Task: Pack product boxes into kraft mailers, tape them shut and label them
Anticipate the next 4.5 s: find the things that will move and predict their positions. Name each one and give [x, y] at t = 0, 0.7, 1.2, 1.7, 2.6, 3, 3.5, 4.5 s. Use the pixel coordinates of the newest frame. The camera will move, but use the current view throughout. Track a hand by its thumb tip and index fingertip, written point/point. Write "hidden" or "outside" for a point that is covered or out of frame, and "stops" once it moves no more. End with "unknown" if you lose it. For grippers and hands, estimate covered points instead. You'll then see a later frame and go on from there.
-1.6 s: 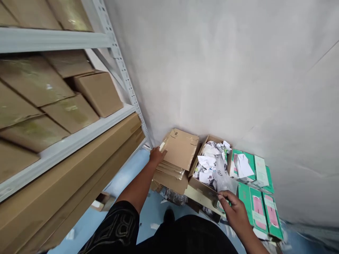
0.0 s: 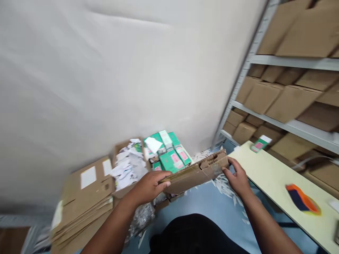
kraft mailer box: [195, 174] [275, 167] [275, 148] [281, 153] [276, 156] [278, 154] [278, 154] [281, 156]
orange and blue tape dispenser: [302, 199] [302, 199] [302, 199] [302, 199] [302, 199] [302, 199] [302, 199] [298, 189]
left hand: [170, 184]/[174, 176] [251, 150]/[247, 147] [258, 135]/[255, 137] [270, 143]/[265, 143] [263, 150]/[266, 141] [264, 148]/[268, 144] [267, 142]/[268, 145] [272, 148]/[276, 148]
right hand: [223, 167]/[224, 158] [308, 182]/[305, 181] [300, 161]/[299, 162] [300, 161]/[302, 164] [289, 162]/[289, 165] [301, 169]/[298, 167] [293, 162]/[296, 161] [293, 189]/[296, 189]

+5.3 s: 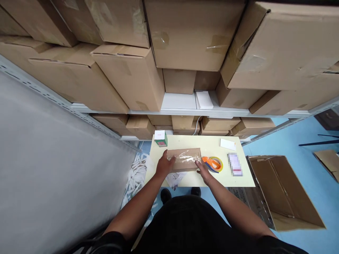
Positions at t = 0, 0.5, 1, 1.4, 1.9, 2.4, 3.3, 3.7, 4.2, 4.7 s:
kraft mailer box: [184, 159] [184, 161] [187, 165] [188, 165] [188, 166] [184, 168] [185, 168] [176, 176] stops
orange and blue tape dispenser: [212, 164] [212, 164] [212, 164] [212, 164] [212, 164] [212, 164] [209, 166] [188, 167] stops
left hand: [174, 155]/[168, 150] [174, 156]/[168, 150] [176, 160]/[170, 152] [177, 161]/[171, 153] [176, 164]/[171, 155] [173, 164]/[167, 157] [180, 167]/[181, 166] [175, 159]/[179, 164] stops
right hand: [198, 160]/[197, 156] [201, 162]/[196, 163] unknown

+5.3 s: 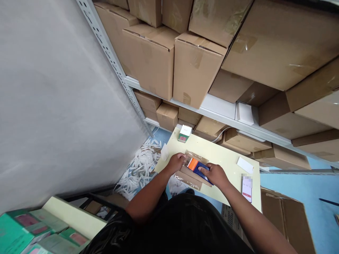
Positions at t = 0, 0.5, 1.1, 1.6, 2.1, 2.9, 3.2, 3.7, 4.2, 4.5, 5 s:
kraft mailer box: [191, 175] [194, 176] [197, 177] [201, 178] [204, 173] [204, 172] [205, 173] [207, 174] [206, 172] [204, 170] [205, 167]
orange and blue tape dispenser: [199, 169] [198, 169] [198, 169] [198, 169] [238, 186] [226, 193] [226, 180] [229, 182] stops
right hand: [200, 167]/[206, 173] [199, 167]/[205, 171] [199, 167]/[204, 170] [199, 167]/[205, 168] [239, 182]/[245, 190] [231, 184]/[231, 196] [227, 181]/[229, 185] unknown

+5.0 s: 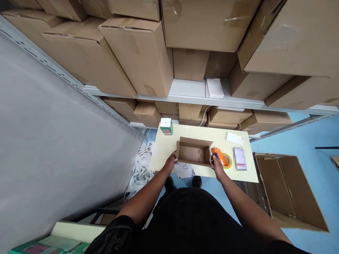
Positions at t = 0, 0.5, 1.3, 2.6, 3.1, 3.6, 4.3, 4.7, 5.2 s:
kraft mailer box: [194, 152] [195, 152] [195, 152] [194, 160] [185, 174] [179, 181] [166, 192] outside outside
printed white scrap: [184, 170] [185, 169] [147, 171] hidden hidden hidden hidden hidden hidden
left hand: [176, 153]/[178, 151] [180, 175]/[180, 164] [145, 178]/[145, 167] [182, 168]/[181, 172] [172, 189]/[173, 187] [163, 198]/[165, 193] [155, 224]/[157, 218] outside outside
right hand: [214, 155]/[209, 156] [218, 158]/[212, 157] [212, 155]/[209, 157] [213, 158]/[209, 159] [204, 171]/[204, 173] [199, 176]/[200, 177] [177, 175]/[175, 171] [143, 235]/[146, 229] unknown

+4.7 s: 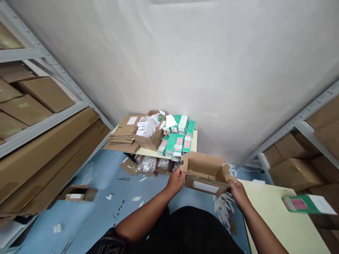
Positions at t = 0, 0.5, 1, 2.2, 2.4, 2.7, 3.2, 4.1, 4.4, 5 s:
kraft mailer box: [207, 174] [184, 156] [167, 143] [161, 142] [158, 146] [156, 149] [164, 154] [298, 237] [307, 243] [305, 236]
green and pink product box: [307, 205] [307, 205] [307, 205] [307, 205] [307, 205] [307, 205] [307, 205] [307, 205] [307, 205] [303, 195]
clear bubble wrap: [150, 127] [150, 127] [151, 126] [147, 109] [166, 133] [164, 150] [172, 160] [270, 225] [278, 232] [275, 226]
left hand: [184, 172]/[187, 172] [143, 143]/[143, 138] [152, 133]/[147, 125] [136, 121]/[135, 122] [143, 136]/[145, 134] [150, 150]/[157, 145] [154, 155]/[157, 156] [264, 207]/[266, 205] [272, 210]/[276, 210] [321, 203]/[319, 193]

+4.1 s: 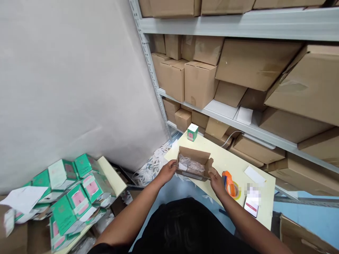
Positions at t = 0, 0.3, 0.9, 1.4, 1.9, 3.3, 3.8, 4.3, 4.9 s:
kraft mailer box: [193, 164] [200, 159] [197, 157] [197, 157] [197, 157] [199, 163] [176, 167] [103, 200] [71, 220]
green and pink product box: [192, 132] [192, 132] [193, 130] [193, 128] [200, 159] [197, 166] [177, 167] [122, 189] [106, 202]
clear bubble wrap: [192, 166] [198, 162] [196, 161] [196, 161] hidden hidden hidden hidden hidden
white paper sheet: [24, 198] [24, 198] [24, 198] [24, 198] [24, 198] [24, 198] [24, 198] [24, 198] [36, 200]
left hand: [177, 167]/[179, 162] [185, 159]/[187, 156] [194, 130]/[191, 125] [188, 119]/[185, 118] [190, 145]/[188, 143] [186, 159]/[183, 158] [148, 182]/[153, 173] outside [35, 221]/[32, 206]
right hand: [209, 170]/[208, 168] [213, 169]/[211, 166] [214, 167]/[218, 167] [224, 175]/[226, 174] [211, 158]/[211, 162] [212, 171]/[212, 171] unknown

